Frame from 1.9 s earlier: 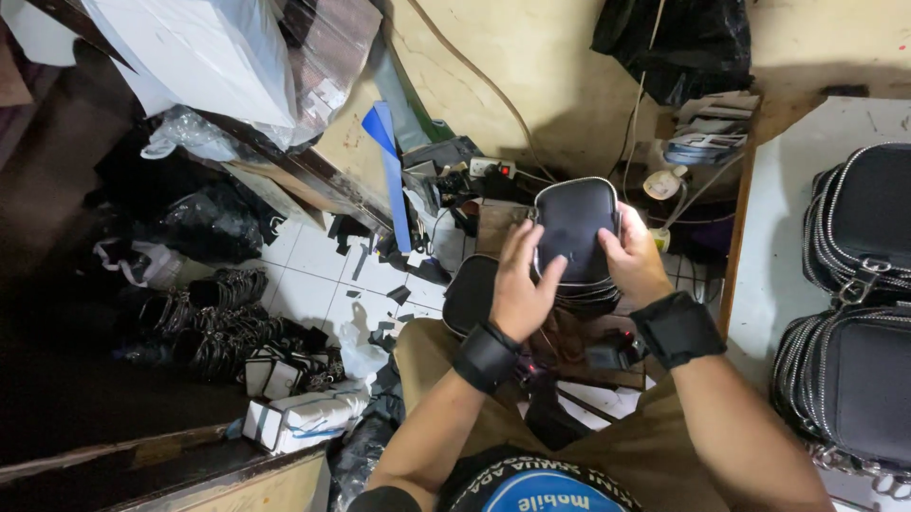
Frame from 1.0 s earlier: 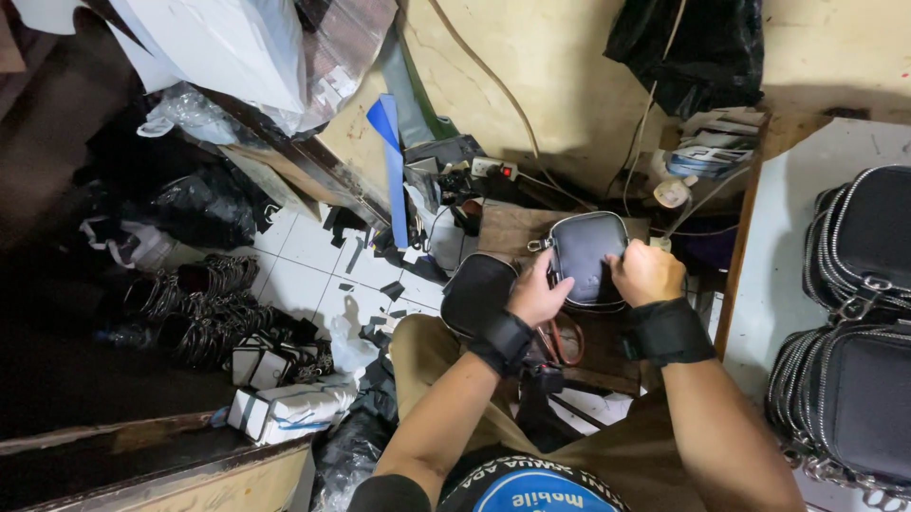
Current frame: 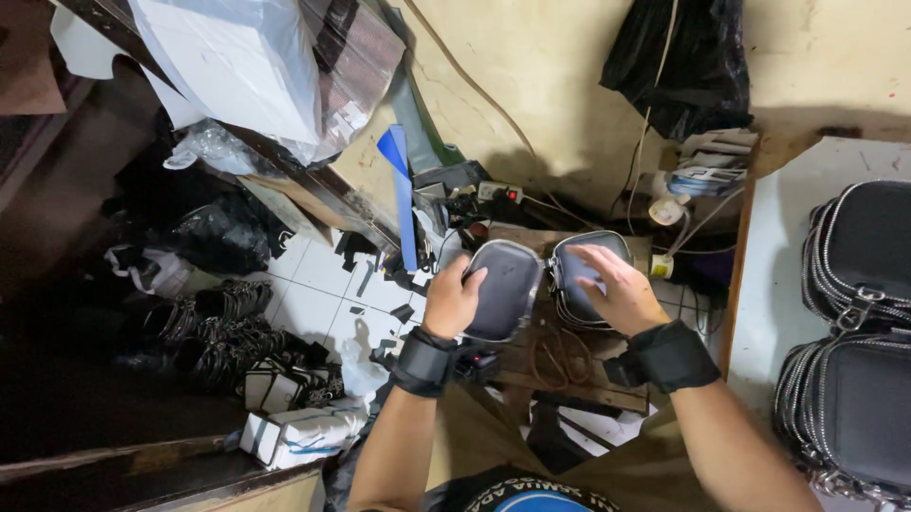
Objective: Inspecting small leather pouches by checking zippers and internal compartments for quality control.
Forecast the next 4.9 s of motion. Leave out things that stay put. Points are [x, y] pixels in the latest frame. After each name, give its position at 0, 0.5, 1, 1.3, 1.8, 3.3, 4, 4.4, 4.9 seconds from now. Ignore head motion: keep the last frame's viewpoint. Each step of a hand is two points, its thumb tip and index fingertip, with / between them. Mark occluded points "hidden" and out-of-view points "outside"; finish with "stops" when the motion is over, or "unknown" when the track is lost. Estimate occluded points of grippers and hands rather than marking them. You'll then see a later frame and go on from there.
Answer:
black pouch with white striped backing: [501, 290] [546, 268] [545, 273] [557, 283] [557, 292] [552, 296] [549, 282] [554, 275] [556, 277]
left hand: [484, 270]/[472, 270] [479, 263]/[500, 266] [537, 270]/[531, 261] [554, 281]/[547, 267] [555, 291]/[555, 242] [538, 275]/[533, 267] [535, 268]/[537, 253] [546, 274]/[553, 258] [549, 280]/[558, 263]
right hand: [578, 279]/[565, 250] [582, 261]/[581, 258] [572, 260]/[591, 227] [565, 264]/[570, 246] [559, 275]/[556, 274] [570, 269]/[564, 270] stops

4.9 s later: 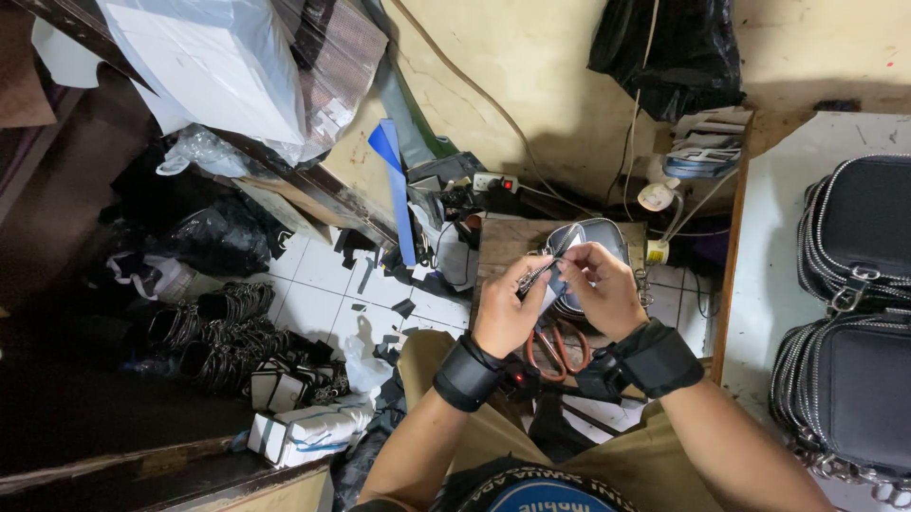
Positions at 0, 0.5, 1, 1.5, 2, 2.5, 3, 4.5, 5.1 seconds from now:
black pouch with white striped backing: [551, 272] [551, 277] [554, 278] [551, 277] [556, 281] [560, 287] [552, 284] [549, 297] [554, 281]
left hand: [546, 274]/[554, 257] [542, 268]/[543, 252] [540, 266]/[542, 252] [532, 264]/[532, 251] [540, 269]/[539, 254] [546, 277]/[542, 274] [538, 261]/[531, 279] [533, 264]/[540, 267] [532, 268]/[540, 270]
right hand: [565, 264]/[564, 262] [557, 270]/[565, 264] [569, 265]/[571, 266] [577, 256]/[576, 258] [551, 271]/[569, 236] [576, 248]/[591, 242] [552, 276]/[554, 249] [563, 269]/[564, 267] [559, 272]/[563, 266]

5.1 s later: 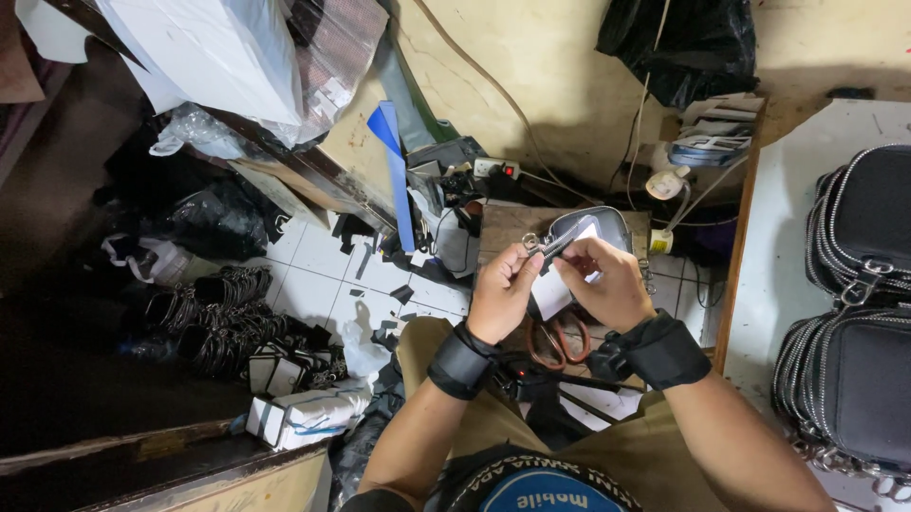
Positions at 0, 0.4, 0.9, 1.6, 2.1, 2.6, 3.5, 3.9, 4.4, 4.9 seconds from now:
black pouch with white striped backing: [557, 273] [556, 274] [554, 287] [549, 290] [548, 281] [548, 281] [548, 280] [549, 278] stops
left hand: [535, 259]/[542, 261] [535, 257]/[540, 263] [544, 254]/[544, 261] [537, 256]/[540, 255] [534, 254]/[536, 250] [539, 253]/[537, 248] [538, 256]/[542, 251] [538, 254]/[536, 248] [533, 251]/[535, 244] [530, 246]/[531, 241]

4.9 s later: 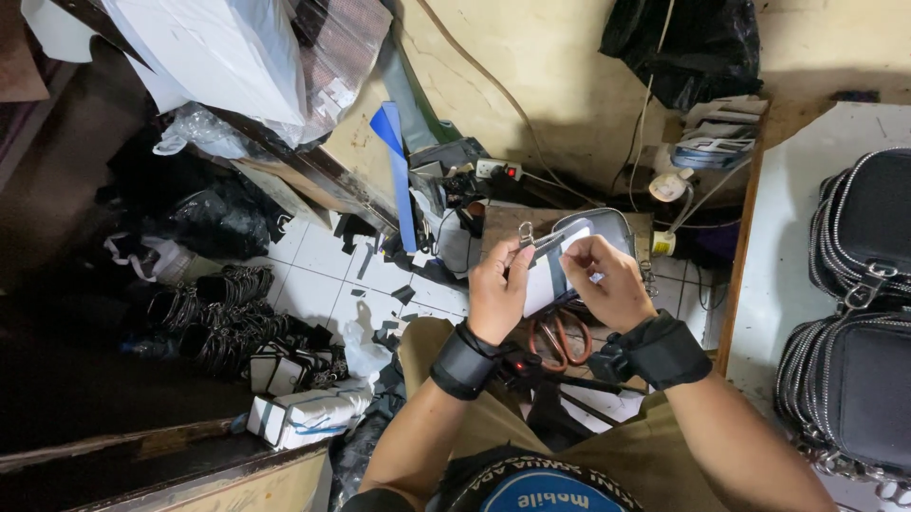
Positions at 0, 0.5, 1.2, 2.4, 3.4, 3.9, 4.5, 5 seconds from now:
black pouch with white striped backing: [549, 270] [552, 270] [548, 251] [552, 268] [561, 255] [547, 249] [555, 249] [555, 252]
left hand: [531, 246]/[532, 241] [536, 250]/[538, 242] [530, 250]/[532, 240] [537, 252]/[538, 240] [539, 267]/[545, 252] [520, 245]/[514, 252] [509, 258]/[480, 228] [510, 268]/[492, 228]
right hand: [569, 263]/[569, 257] [562, 266]/[564, 268] [533, 300]/[551, 252] [564, 261]/[567, 262] [566, 274]/[570, 263] [526, 301]/[543, 244] [590, 233]/[588, 232] [591, 231]/[589, 229]

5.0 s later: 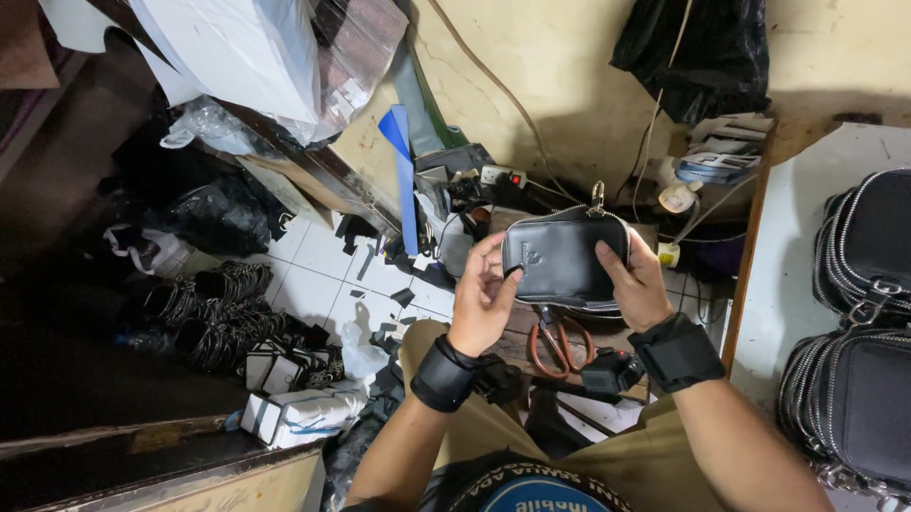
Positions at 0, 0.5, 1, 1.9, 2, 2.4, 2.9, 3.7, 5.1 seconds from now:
black pouch with white striped backing: [565, 259] [561, 262] [564, 262] [542, 264] [544, 274] [546, 292] stops
left hand: [520, 273]/[504, 233] [507, 275]/[498, 240] [530, 308]/[543, 259] [530, 277]/[526, 255] [531, 279]/[525, 249] [541, 283]/[537, 253] [538, 278]/[536, 255] [540, 278]/[536, 254] [545, 285]/[546, 263]
right hand: [601, 240]/[599, 238] [593, 249]/[593, 245] [611, 245]/[617, 209] [590, 251]/[591, 225] [579, 259]/[594, 219] [561, 271]/[565, 250] [579, 261]/[578, 263] [587, 252]/[588, 253] [578, 266]/[579, 264]

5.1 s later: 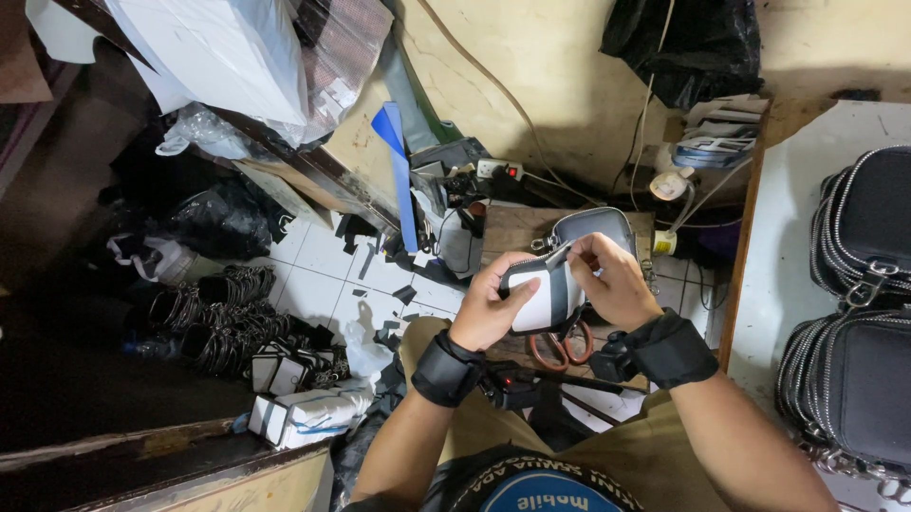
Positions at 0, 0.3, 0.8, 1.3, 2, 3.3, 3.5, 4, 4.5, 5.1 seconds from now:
black pouch with white striped backing: [544, 289] [544, 284] [543, 283] [542, 283] [547, 283] [540, 273] [537, 264] [543, 290] [537, 289] [537, 285]
left hand: [538, 280]/[537, 257] [533, 276]/[532, 253] [531, 271]/[529, 249] [527, 270]/[525, 248] [514, 269]/[508, 247] [531, 278]/[530, 255] [523, 274]/[531, 254] [537, 275]/[536, 256] stops
right hand: [572, 258]/[574, 256] [574, 253]/[577, 251] [580, 251]/[576, 257] [582, 250]/[579, 254] [581, 241]/[593, 229] [575, 239]/[581, 225] [569, 249]/[580, 226] [578, 257]/[574, 252] [555, 268]/[557, 251] [554, 269]/[564, 253]

